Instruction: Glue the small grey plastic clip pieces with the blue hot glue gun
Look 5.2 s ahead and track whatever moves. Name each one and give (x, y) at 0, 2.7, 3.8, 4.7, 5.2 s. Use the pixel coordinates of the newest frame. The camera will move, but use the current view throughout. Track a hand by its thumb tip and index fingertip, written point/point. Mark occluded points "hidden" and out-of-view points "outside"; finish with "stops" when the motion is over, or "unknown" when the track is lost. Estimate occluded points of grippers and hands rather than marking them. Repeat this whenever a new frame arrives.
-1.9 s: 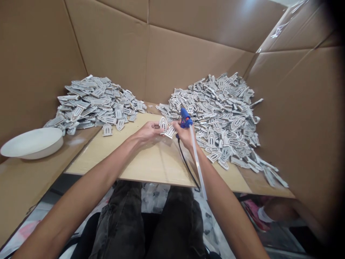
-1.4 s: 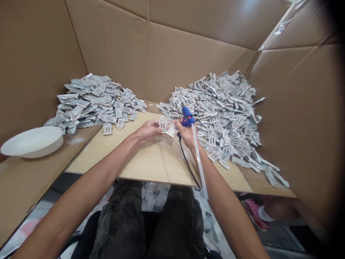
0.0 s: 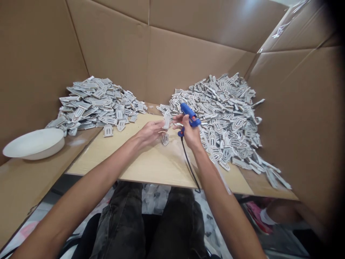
blue hot glue gun: (190, 115) (179, 122) (191, 117) (183, 121) (182, 122)
left hand: (168, 122)/(168, 125) (164, 120)/(163, 121) (167, 124)/(168, 116) (163, 115)/(166, 119) (163, 115)/(165, 120)
right hand: (185, 113)/(175, 117) (171, 121)/(177, 134) (176, 118)/(183, 122) (184, 117)/(178, 131) (181, 118)/(179, 134)

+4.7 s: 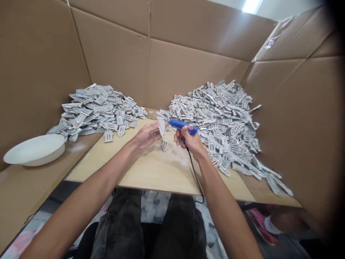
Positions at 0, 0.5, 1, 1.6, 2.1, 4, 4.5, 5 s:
blue hot glue gun: (183, 127) (182, 128) (185, 125) (189, 123) (192, 123) (185, 126) (182, 125) (178, 127)
grey arched plastic clip piece: (162, 127) (162, 128) (161, 128) (161, 128) (145, 119) (162, 131) (165, 132) (166, 131)
grey arched plastic clip piece: (165, 145) (165, 145) (165, 145) (165, 145) (165, 145) (169, 128) stops
left hand: (163, 121)/(166, 125) (163, 121)/(165, 126) (162, 121)/(165, 126) (165, 123)/(164, 126) (143, 112)/(143, 115) (164, 131)/(159, 127) (170, 137)/(169, 131) (170, 132)/(165, 131)

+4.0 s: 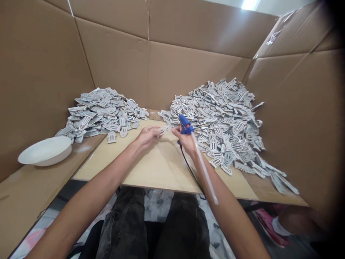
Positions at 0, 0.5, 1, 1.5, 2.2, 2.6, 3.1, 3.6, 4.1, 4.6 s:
blue hot glue gun: (185, 125) (182, 125) (178, 127) (175, 127) (172, 130) (172, 129) (177, 127) (177, 129) (173, 131) (172, 132)
grey arched plastic clip piece: (163, 131) (165, 132) (167, 131) (159, 128) (158, 127) (157, 127) (157, 128) (157, 129) (158, 132) (158, 132)
grey arched plastic clip piece: (169, 128) (168, 129) (169, 128) (160, 129) (159, 128) (158, 128) (158, 128) (158, 130) (159, 133) (159, 133)
left hand: (165, 131)/(160, 128) (171, 136)/(169, 131) (171, 132)/(166, 131) (164, 127)/(161, 128) (162, 129)/(159, 126) (163, 130)/(159, 128) (162, 131)/(158, 129) (158, 128)/(156, 129) stops
right hand: (173, 129)/(177, 132) (170, 128)/(174, 131) (167, 132)/(173, 132) (166, 128)/(168, 134) (164, 130)/(167, 139) (165, 131)/(170, 143) (170, 127)/(175, 133) (169, 128)/(173, 137) (166, 132)/(170, 143) (164, 134)/(171, 145)

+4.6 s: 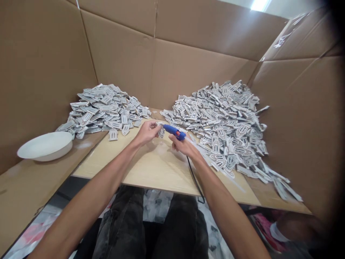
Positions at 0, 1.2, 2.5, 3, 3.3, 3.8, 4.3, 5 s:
blue hot glue gun: (175, 132) (172, 133) (192, 129) (197, 137) (192, 136) (186, 126) (175, 141) (171, 137)
grey arched plastic clip piece: hidden hidden hidden hidden hidden (168, 136) (156, 128) (153, 125)
left hand: (164, 127)/(162, 129) (163, 127)/(160, 131) (153, 143)/(151, 136) (146, 147)/(146, 141) (163, 149)/(163, 143) (176, 143)/(174, 133) (157, 125)/(158, 125) (157, 129)/(152, 127)
right hand: (167, 134)/(173, 145) (165, 136)/(173, 144) (185, 131)/(187, 135) (191, 144)/(198, 141) (190, 146)/(192, 143) (174, 129)/(179, 135) (175, 152)/(175, 148) (168, 151)/(170, 147)

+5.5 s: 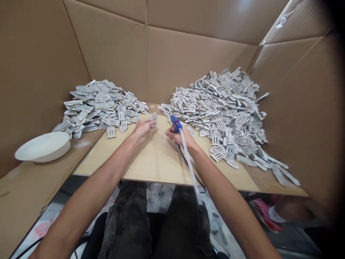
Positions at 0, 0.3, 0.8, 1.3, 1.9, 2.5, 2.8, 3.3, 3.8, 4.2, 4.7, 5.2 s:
blue hot glue gun: (176, 124) (180, 122) (181, 121) (177, 122) (176, 122) (174, 123) (172, 125) (180, 119) (175, 123) (175, 124) (174, 125) (189, 116)
grey arched plastic clip piece: (154, 120) (158, 125) (162, 127) (161, 126) (157, 122) (158, 122) (157, 121) (155, 123) (158, 126) (159, 126) (159, 127) (156, 138)
grey arched plastic clip piece: hidden (164, 127) (165, 128) (163, 127) (159, 124) (159, 123) (158, 123) (156, 124) (159, 127) (159, 128) (159, 129) (156, 139)
left hand: (158, 121)/(156, 121) (167, 127)/(164, 124) (170, 127)/(167, 124) (173, 129)/(164, 124) (164, 126)/(160, 122) (164, 128)/(159, 122) (163, 128)/(158, 123) (159, 127)/(155, 126) (159, 122)/(158, 125) (161, 122)/(159, 125) (160, 123)/(158, 126) (157, 136)/(154, 138)
right hand: (166, 134)/(172, 134) (165, 127)/(174, 129) (167, 128)/(173, 129) (165, 128)/(172, 127) (173, 121)/(169, 128) (168, 125)/(171, 135) (165, 128)/(169, 134) (172, 119)/(176, 129) (169, 123)/(173, 135) (167, 123)/(173, 135) (167, 125)/(173, 136) (181, 114)/(181, 125)

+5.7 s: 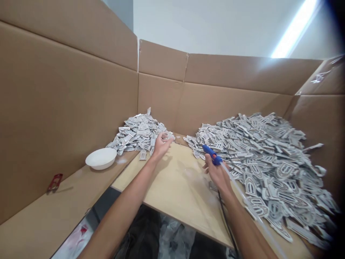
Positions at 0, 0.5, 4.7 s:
blue hot glue gun: (212, 155) (199, 158) (192, 163)
left hand: (174, 136)/(168, 133) (193, 152)/(191, 164) unknown
right hand: (206, 152)/(204, 167) (195, 165)/(199, 162) (200, 174)/(198, 160)

